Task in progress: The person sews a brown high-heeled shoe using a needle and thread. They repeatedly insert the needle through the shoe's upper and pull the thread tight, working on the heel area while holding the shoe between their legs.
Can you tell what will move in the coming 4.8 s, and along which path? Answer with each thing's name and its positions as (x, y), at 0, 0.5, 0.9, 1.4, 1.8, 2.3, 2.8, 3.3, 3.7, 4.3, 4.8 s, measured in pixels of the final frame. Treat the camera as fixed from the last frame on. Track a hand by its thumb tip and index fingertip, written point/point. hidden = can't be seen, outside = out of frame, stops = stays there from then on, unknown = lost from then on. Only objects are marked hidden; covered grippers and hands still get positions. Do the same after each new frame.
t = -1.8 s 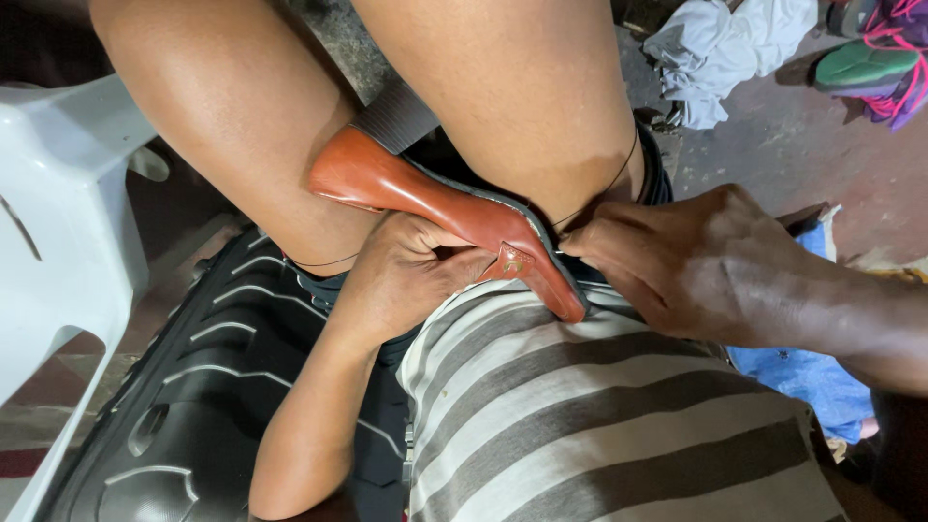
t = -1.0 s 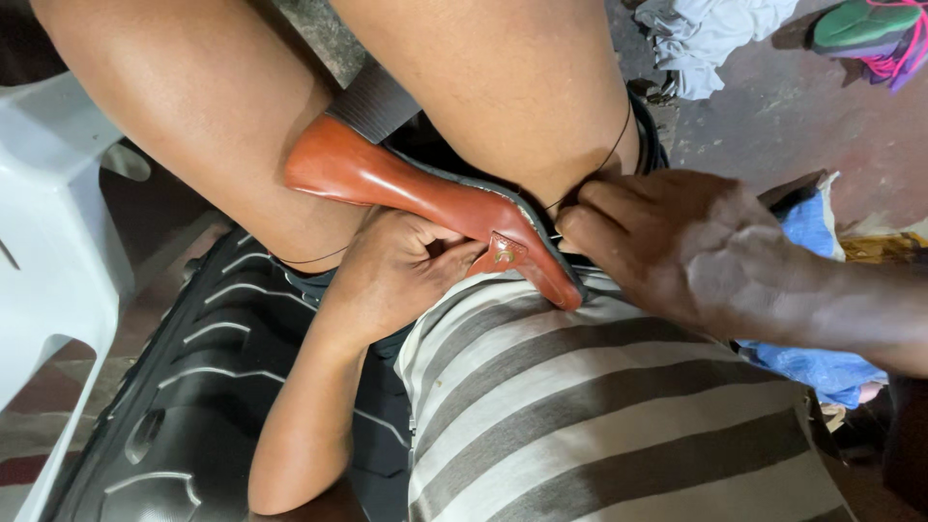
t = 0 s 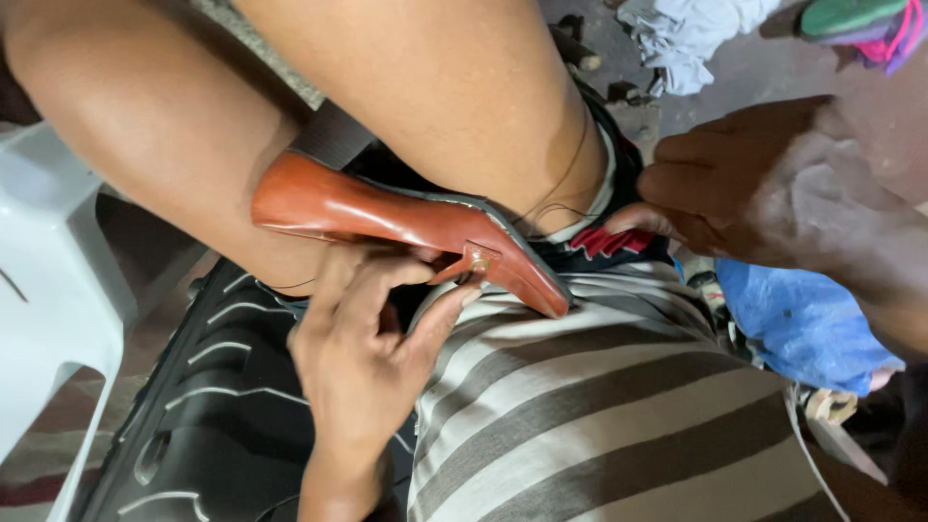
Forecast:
brown high-heeled shoe: (403, 216) (401, 219) (389, 214) (387, 218) (375, 225) (405, 235) (391, 232) (388, 227) (392, 224) (396, 227) (406, 215)
sewing needle (awl with handle): (568, 224) (596, 209) (622, 195) (608, 206) (604, 242) (611, 278) (592, 273) (575, 283) (563, 290) (568, 272) (573, 267)
black thread: (558, 196) (573, 175) (570, 204) (577, 216) (557, 209) (513, 315) (566, 323) (565, 313) (570, 308) (577, 246) (313, 271)
left hand: (468, 289)/(418, 268) (565, 239)/(570, 210) (543, 225)/(545, 203) (577, 229)/(569, 201) (516, 250)/(515, 232) (473, 322)/(485, 283) (579, 330)/(569, 198) (578, 326)/(549, 182) (578, 320)/(554, 183) (401, 295)/(372, 298) (411, 266)/(380, 258)
right hand: (635, 214)/(708, 194) (628, 229)/(692, 195) (653, 224)/(672, 191) (644, 204)/(637, 195) (593, 260)/(572, 233) (583, 306)/(583, 304) (553, 289)/(552, 270) (662, 165)/(637, 130) (592, 261)/(561, 223) (530, 339)/(516, 226) (534, 317)/(523, 220)

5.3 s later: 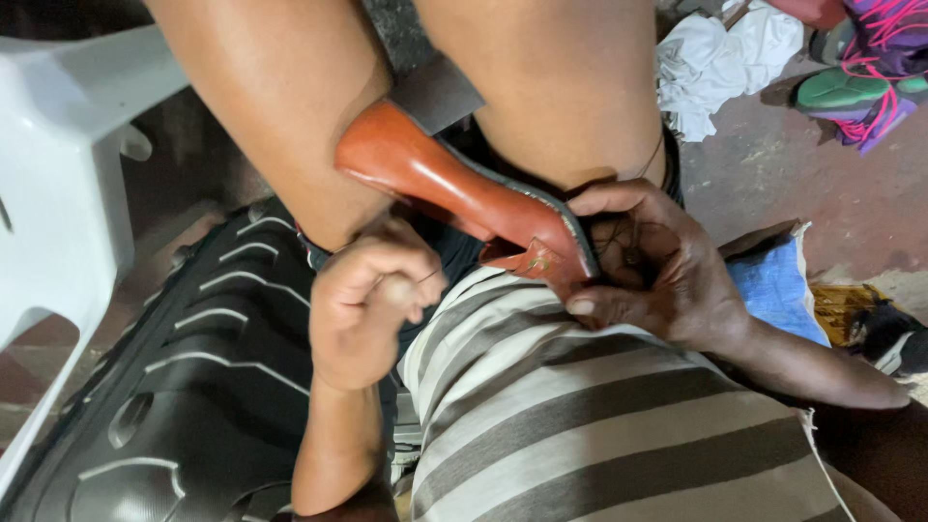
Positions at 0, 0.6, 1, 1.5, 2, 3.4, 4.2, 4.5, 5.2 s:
brown high-heeled shoe: (467, 190) (454, 201) (464, 200) (468, 198) (465, 213) (462, 222) (481, 266) (475, 275) (451, 262)
sewing needle (awl with handle): (626, 263) (613, 267) (625, 263) (627, 259) (636, 287) hidden (726, 129) (588, 334) (577, 327)
black thread: (435, 274) (413, 256) (370, 235) (342, 234) (343, 241) (342, 245) (334, 250) stops
left hand: (425, 262)/(436, 268) (342, 242)/(287, 288) (257, 216)/(211, 214) (507, 257)/(469, 252) (496, 251)/(490, 243) (504, 278)/(460, 273) (513, 376)/(523, 337) (504, 384)/(517, 340) (537, 344)/(529, 318)
right hand: (577, 306)/(579, 209) (561, 304)/(569, 226) (571, 301)/(584, 217) (575, 299)/(586, 210) (603, 332)/(577, 214) (596, 243)/(607, 266) (756, 161)/(741, 119) (651, 345)/(625, 334) (631, 343)/(582, 320)

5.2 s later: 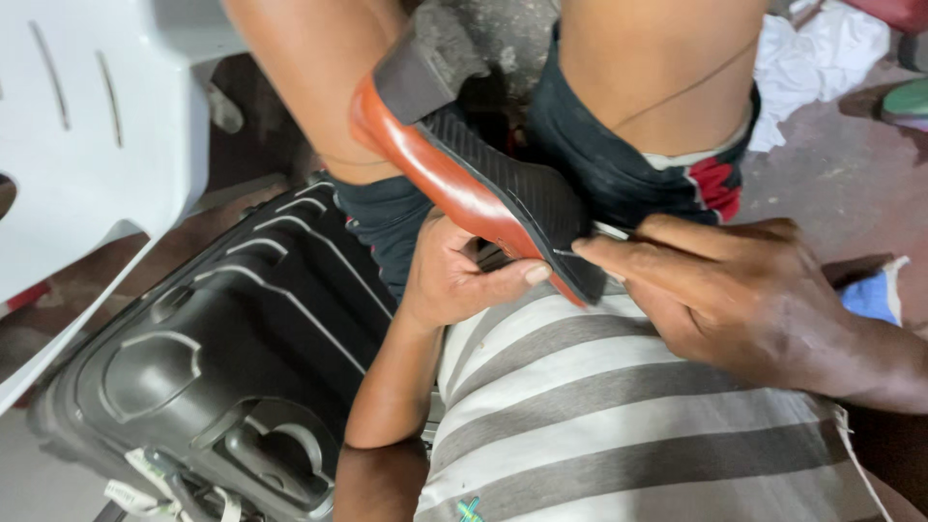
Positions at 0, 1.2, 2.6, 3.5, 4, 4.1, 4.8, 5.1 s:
brown high-heeled shoe: (473, 177) (476, 140) (506, 150) (510, 148) (506, 143) (496, 138) (486, 142) (483, 140)
sewing needle (awl with handle): (587, 255) (578, 182) (626, 196) (654, 189) (635, 190) (628, 196) (601, 203) (599, 206)
black thread: (355, 162) (355, 162) (377, 159) (475, 195) (479, 193) (373, 172) (629, 135) (632, 129)
left hand: (546, 272)/(541, 242) (575, 218)/(547, 168) (490, 227)/(479, 203) (469, 204)/(447, 193) (447, 179)/(464, 185) (478, 179)/(487, 168) (536, 196)/(544, 188) (523, 194)/(554, 183)
right hand: (642, 280)/(593, 242) (609, 202)/(591, 177) (651, 206)/(623, 178) (671, 210)/(640, 180) (665, 207)/(634, 186) (660, 213)/(632, 189) (639, 213)/(612, 197) (645, 217)/(614, 199)

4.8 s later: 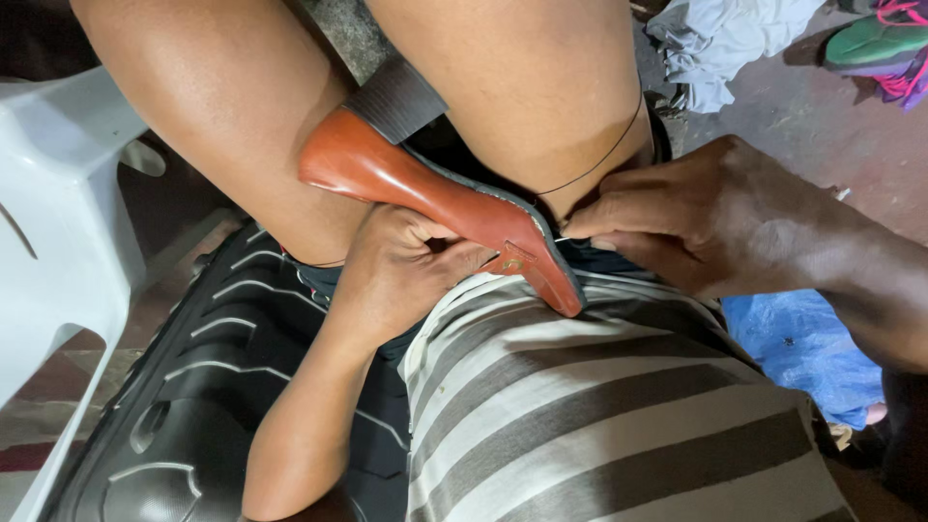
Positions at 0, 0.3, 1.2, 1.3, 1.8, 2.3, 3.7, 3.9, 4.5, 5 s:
sewing needle (awl with handle): (568, 238) (567, 240) (563, 237) (561, 239) (558, 238) (561, 239) hidden (589, 277) (686, 253) (665, 275)
black thread: (587, 171) (588, 169) (586, 156) (585, 156) (586, 152) (586, 158) (576, 159) (578, 229) (544, 289) (598, 297)
left hand: (499, 243)/(506, 231) (486, 245)/(516, 228) (512, 239)/(511, 226) (514, 239)/(513, 226) (517, 239)/(519, 226) (516, 239)/(520, 231) (582, 255)/(593, 211) (576, 228)/(578, 211) (492, 321)/(543, 262) (514, 291)/(547, 237)
right hand: (609, 243)/(579, 230) (616, 244)/(581, 232) (615, 257)/(578, 232) (608, 254)/(577, 229) (596, 255)/(570, 230) (609, 238)/(610, 228) (641, 252)/(712, 213) (597, 321)/(602, 247) (649, 294)/(640, 297) (630, 323)/(628, 322)

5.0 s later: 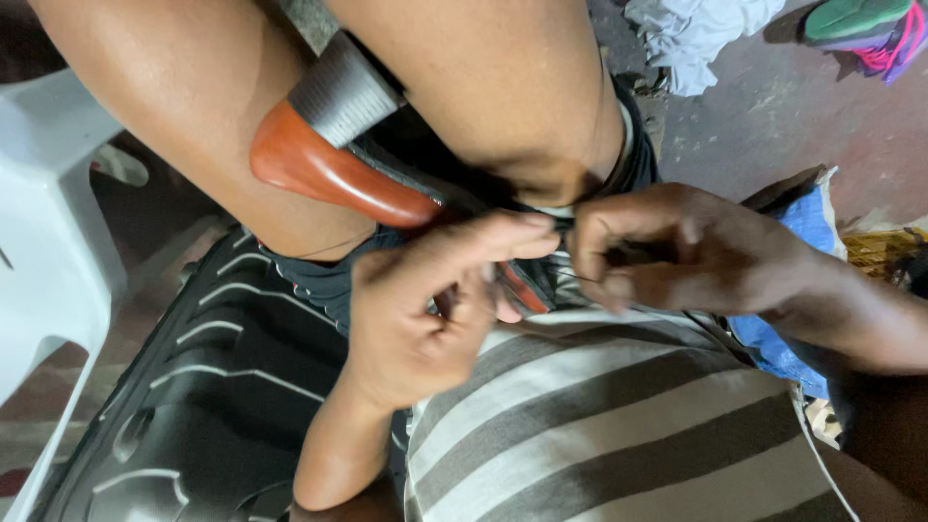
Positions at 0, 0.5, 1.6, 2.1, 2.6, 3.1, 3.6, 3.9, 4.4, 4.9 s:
brown high-heeled shoe: (392, 191) (394, 187) (406, 198) (397, 200) (402, 195) (402, 182) (412, 194) (407, 197) (399, 196) (399, 192)
sewing needle (awl with handle): (638, 254) hidden (589, 243) (572, 242) (571, 232) (577, 226) (570, 227) (662, 172) hidden hidden
black thread: (573, 278) (565, 301) (577, 209) (573, 215) (357, 245) (284, 236) (304, 243) (425, 243) (580, 168) (578, 124)
left hand: (488, 277)/(514, 219) (576, 310)/(534, 178) (422, 269)/(396, 253) (414, 268)/(378, 273) (207, 256)/(197, 286) (449, 236)/(436, 214) (433, 234)/(401, 268) (429, 249)/(437, 239) (453, 247)/(442, 215) (436, 250)/(431, 222)
right hand: (605, 303)/(604, 303) (595, 175)/(605, 171) (555, 304)/(541, 209) (523, 298)/(526, 212) (525, 279)/(532, 203) (559, 292)/(546, 142) (560, 292)/(559, 223) (622, 196)/(628, 220) (555, 176)/(554, 215) (529, 166)/(542, 201)

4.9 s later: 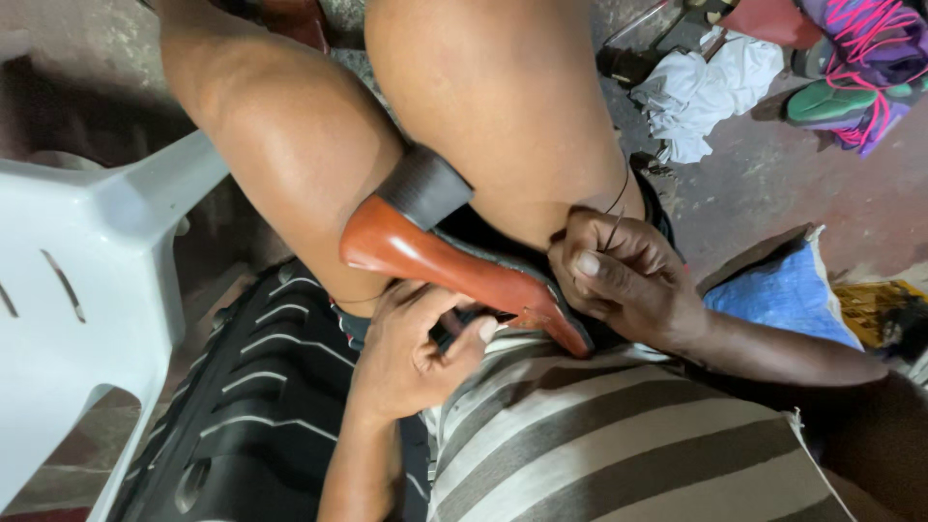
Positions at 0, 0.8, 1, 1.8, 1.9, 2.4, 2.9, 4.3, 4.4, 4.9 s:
brown high-heeled shoe: (461, 267) (470, 337) (480, 333) (442, 318) (451, 320) (449, 310) (456, 265) (451, 263) (456, 266) (462, 266)
sewing needle (awl with handle): hidden (679, 219) (594, 383) (583, 373) (581, 372) (553, 367) (557, 309) (550, 298) (557, 300) (573, 295)
black thread: (616, 210) (365, 290) (365, 290) (365, 290) (365, 290) (365, 290) (365, 290) (365, 290) (365, 290) (409, 302)
left hand: (493, 318)/(490, 294) (466, 404)/(481, 351) (479, 404)/(498, 357) (488, 387)/(483, 354) (499, 386)/(494, 358) (508, 375)/(501, 345) (531, 330)/(507, 302) (535, 312)/(511, 291) (538, 321)/(516, 301) (271, 338)/(273, 347)
right hand: (587, 257)/(593, 282) (713, 256)/(709, 244) (645, 382)/(624, 369) (688, 318)/(658, 297) (640, 372)/(601, 354) (607, 373)/(559, 356) (613, 314)/(565, 300) (574, 293)/(563, 291) (579, 299)/(556, 295) (601, 287)/(576, 282)

